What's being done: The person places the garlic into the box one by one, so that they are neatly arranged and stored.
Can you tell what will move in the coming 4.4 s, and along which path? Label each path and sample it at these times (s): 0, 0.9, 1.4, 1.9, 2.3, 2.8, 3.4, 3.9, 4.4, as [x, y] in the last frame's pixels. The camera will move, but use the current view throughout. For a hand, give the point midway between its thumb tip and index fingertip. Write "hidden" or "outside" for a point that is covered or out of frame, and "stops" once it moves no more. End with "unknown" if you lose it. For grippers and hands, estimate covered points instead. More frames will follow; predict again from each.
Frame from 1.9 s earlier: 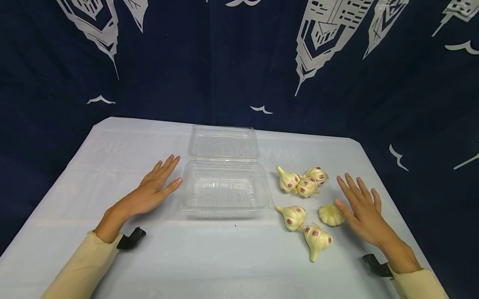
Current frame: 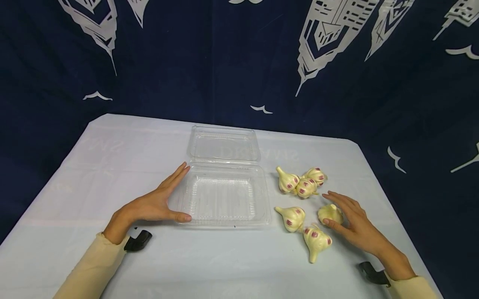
plain cream garlic bulb: [329, 215] [329, 215] [330, 214] [328, 205] [319, 198] [301, 190] [280, 181] [263, 175] [250, 172]
right hand: [328, 208] [327, 212] [328, 213] [327, 204] [318, 197] [301, 190] [279, 180] [263, 175] [250, 171]

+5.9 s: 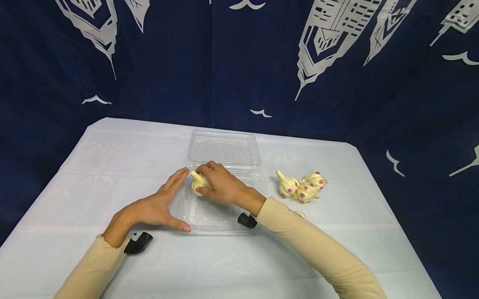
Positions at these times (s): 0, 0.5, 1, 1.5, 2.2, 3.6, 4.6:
right hand: [202, 181] [202, 182] [200, 182] [201, 185] [204, 183] [208, 178] [254, 174]

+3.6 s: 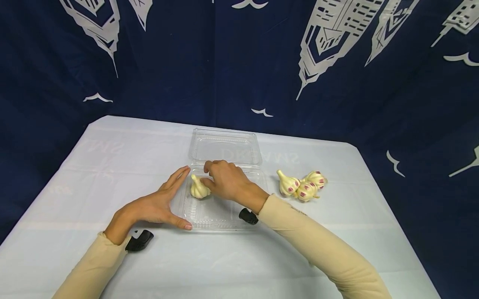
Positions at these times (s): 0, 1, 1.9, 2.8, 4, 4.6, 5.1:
garlic bulb with purple spots: [299, 218] [299, 218] [299, 218] [299, 218] [299, 222] [304, 214] [302, 206]
right hand: [209, 176] [255, 173] [291, 204] [292, 217] [290, 219] [294, 212] [294, 204]

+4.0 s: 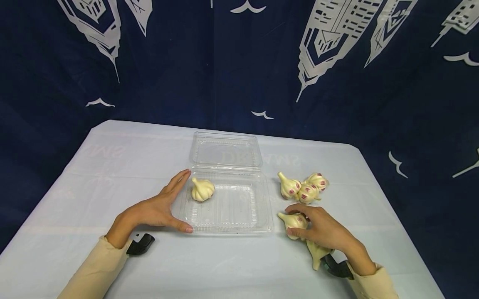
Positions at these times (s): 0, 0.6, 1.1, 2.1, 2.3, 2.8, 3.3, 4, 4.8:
garlic bulb with purple spots: [295, 223] [299, 216] [299, 209] [285, 195] [278, 192] [268, 187] [262, 183] [254, 183] [243, 180]
right hand: [291, 222] [294, 214] [295, 206] [282, 192] [276, 190] [265, 183] [258, 178] [249, 182] [238, 178]

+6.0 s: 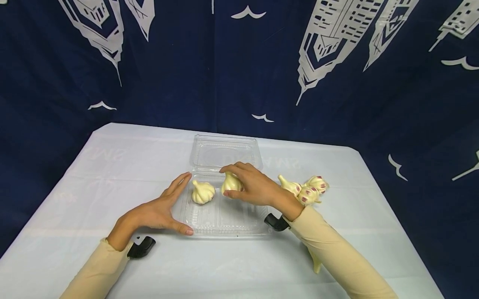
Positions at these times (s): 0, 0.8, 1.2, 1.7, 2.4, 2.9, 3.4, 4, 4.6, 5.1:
garlic bulb with purple spots: [231, 185] [227, 186] stops
right hand: [227, 183] [223, 184] [222, 186] [220, 188] [220, 188] [221, 189] [220, 188] [220, 186] [233, 179] [257, 176]

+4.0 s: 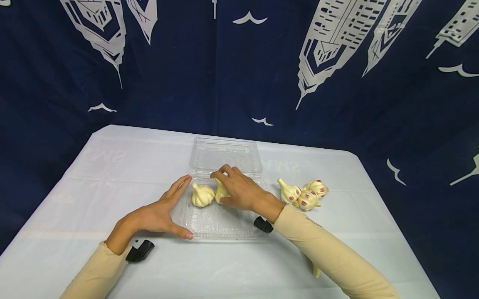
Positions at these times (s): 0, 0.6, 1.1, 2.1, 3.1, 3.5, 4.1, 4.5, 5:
garlic bulb with purple spots: [290, 194] [290, 194] [290, 194] [290, 194] [287, 188] [284, 184] [278, 180] [272, 180] [262, 183]
right hand: [220, 189] [234, 182] [257, 179] [286, 190] [285, 187] [281, 185] [275, 182] [269, 182] [259, 185]

